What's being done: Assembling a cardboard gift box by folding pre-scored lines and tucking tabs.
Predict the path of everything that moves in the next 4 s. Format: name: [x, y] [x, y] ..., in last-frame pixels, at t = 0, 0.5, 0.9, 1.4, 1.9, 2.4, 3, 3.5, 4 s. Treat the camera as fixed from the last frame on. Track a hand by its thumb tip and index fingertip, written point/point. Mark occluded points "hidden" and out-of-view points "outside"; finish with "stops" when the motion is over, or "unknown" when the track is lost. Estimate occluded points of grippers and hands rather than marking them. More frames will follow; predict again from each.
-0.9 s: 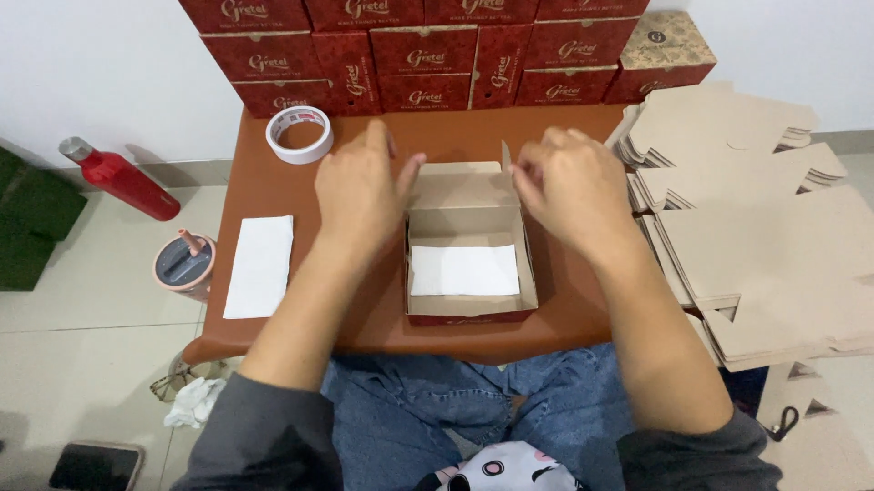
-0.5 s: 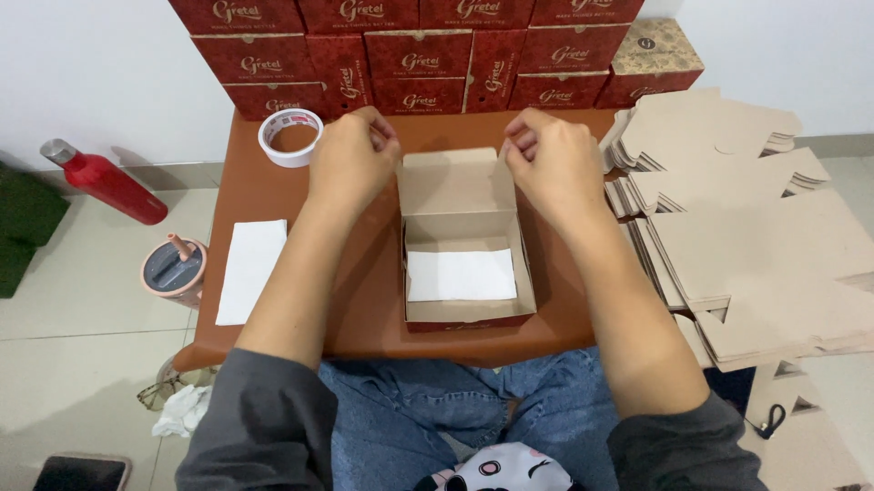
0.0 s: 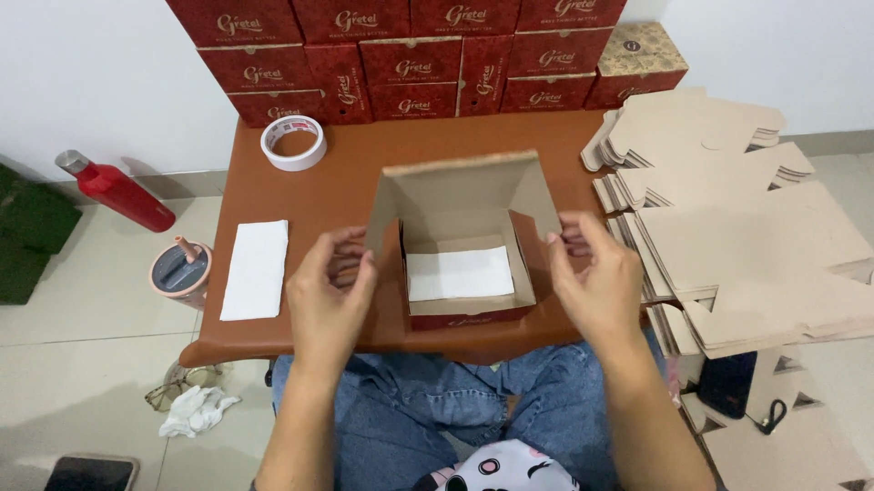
red cardboard gift box with tan floral lid: [464, 251] [461, 269] [458, 270] [462, 268] stops
left hand: [370, 260]/[362, 230] [396, 289]/[381, 249] [395, 293]/[383, 241] [394, 272]/[389, 240] [395, 286]/[389, 225] [414, 308]/[418, 266] [418, 319]/[430, 291] [408, 324]/[428, 301] [411, 329]/[428, 305]
right hand: [552, 241]/[555, 217] [523, 278]/[533, 241] [529, 288]/[522, 229] [522, 269]/[518, 222] [532, 272]/[519, 213] [542, 289]/[524, 237] [530, 314]/[516, 275] [531, 318]/[510, 292] [529, 319]/[512, 293]

